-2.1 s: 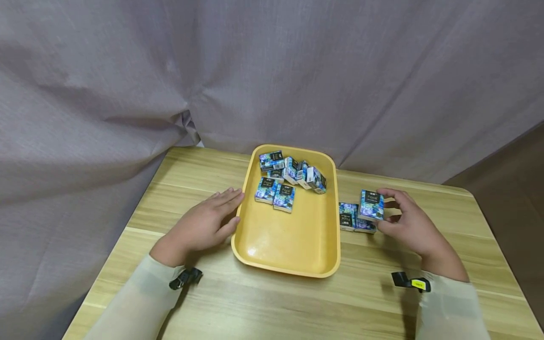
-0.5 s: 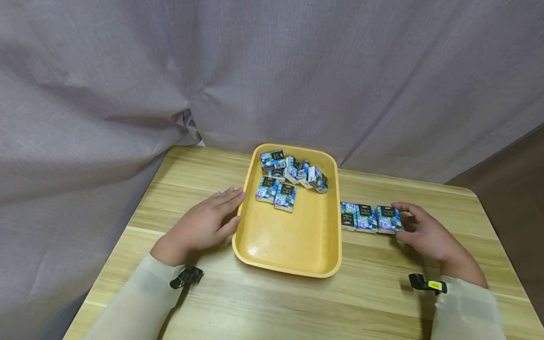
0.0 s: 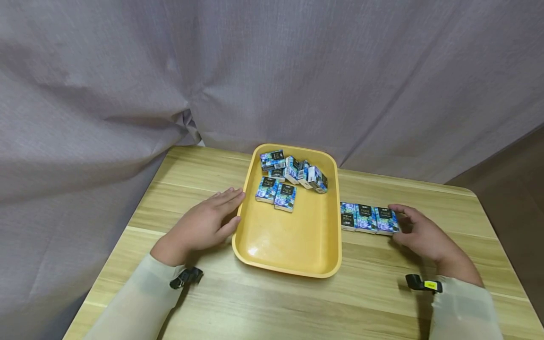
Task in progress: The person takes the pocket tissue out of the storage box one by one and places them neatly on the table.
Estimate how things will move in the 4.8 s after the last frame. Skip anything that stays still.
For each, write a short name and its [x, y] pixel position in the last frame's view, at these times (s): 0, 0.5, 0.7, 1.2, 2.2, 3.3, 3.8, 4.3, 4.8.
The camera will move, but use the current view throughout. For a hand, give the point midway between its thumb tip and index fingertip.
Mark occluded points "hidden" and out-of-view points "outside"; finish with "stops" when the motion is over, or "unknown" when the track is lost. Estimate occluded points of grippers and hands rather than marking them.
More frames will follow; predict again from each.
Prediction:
right hand: [398, 220] [396, 220] [397, 221] [397, 219] [382, 203] [336, 196] [322, 195] [310, 192] [304, 187]

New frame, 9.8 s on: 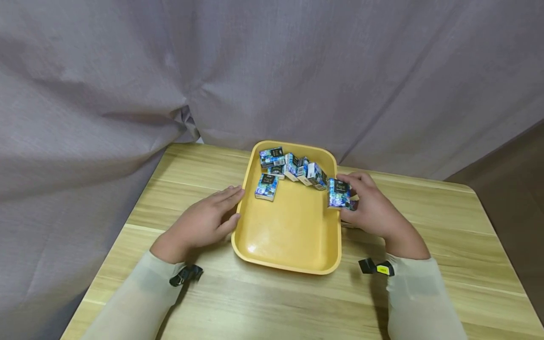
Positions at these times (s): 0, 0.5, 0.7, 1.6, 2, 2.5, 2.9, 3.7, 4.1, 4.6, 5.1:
blue floral pocket tissue pack: [339, 194] [345, 195] [350, 197] [372, 204] [384, 206] [397, 211] [405, 214] [404, 218] stops
right hand: [347, 192] [354, 194] [357, 195] [379, 204] [389, 205] [403, 209] [412, 213] [410, 217] [409, 218] [406, 213] [399, 204]

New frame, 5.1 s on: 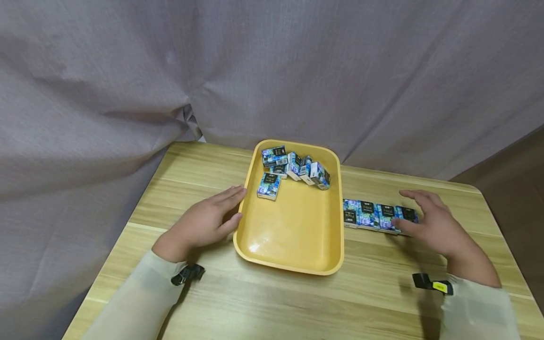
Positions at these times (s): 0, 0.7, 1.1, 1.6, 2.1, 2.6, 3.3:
right hand: [403, 204] [383, 199] [368, 200] [348, 198] [325, 194] [307, 189] [286, 185]

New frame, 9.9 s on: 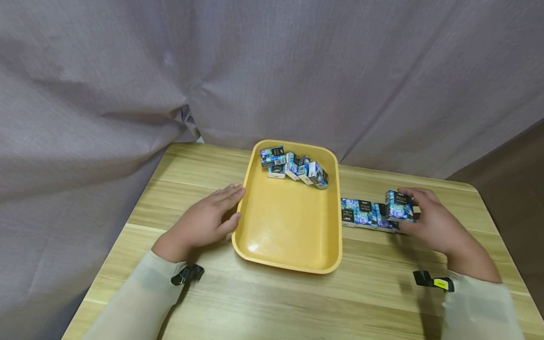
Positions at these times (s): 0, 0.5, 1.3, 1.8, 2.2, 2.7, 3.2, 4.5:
blue floral pocket tissue pack: [400, 206] [415, 210] [431, 218] [426, 221] stops
right hand: [406, 205] [423, 209] [441, 215] [434, 219] [431, 220] [431, 219] [432, 200] [341, 169]

